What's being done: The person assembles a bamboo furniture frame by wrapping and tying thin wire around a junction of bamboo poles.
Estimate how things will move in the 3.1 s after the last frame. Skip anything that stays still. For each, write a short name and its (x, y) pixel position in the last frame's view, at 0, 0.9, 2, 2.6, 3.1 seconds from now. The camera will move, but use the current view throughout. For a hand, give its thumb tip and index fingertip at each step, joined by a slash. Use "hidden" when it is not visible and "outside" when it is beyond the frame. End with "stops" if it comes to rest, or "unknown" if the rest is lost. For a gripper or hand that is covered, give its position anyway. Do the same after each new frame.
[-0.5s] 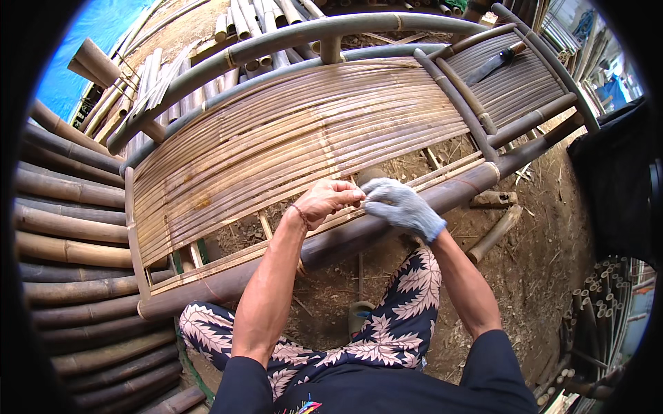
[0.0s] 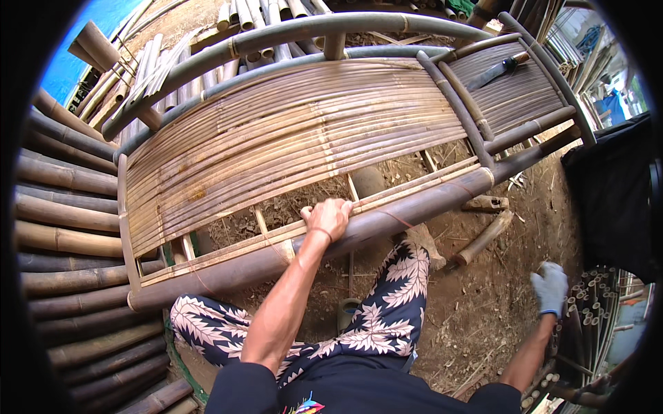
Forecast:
thin reddish wire: (400, 220) (391, 217) (386, 217) stops
left hand: (346, 203)/(342, 210) (349, 202)/(349, 213) (353, 202)/(352, 211) (349, 202)/(347, 206) (357, 203)/(348, 185)
right hand: (532, 274)/(540, 267) (472, 217)/(467, 210) (414, 202)/(429, 203) (436, 243)/(438, 250) (484, 185)/(491, 171)

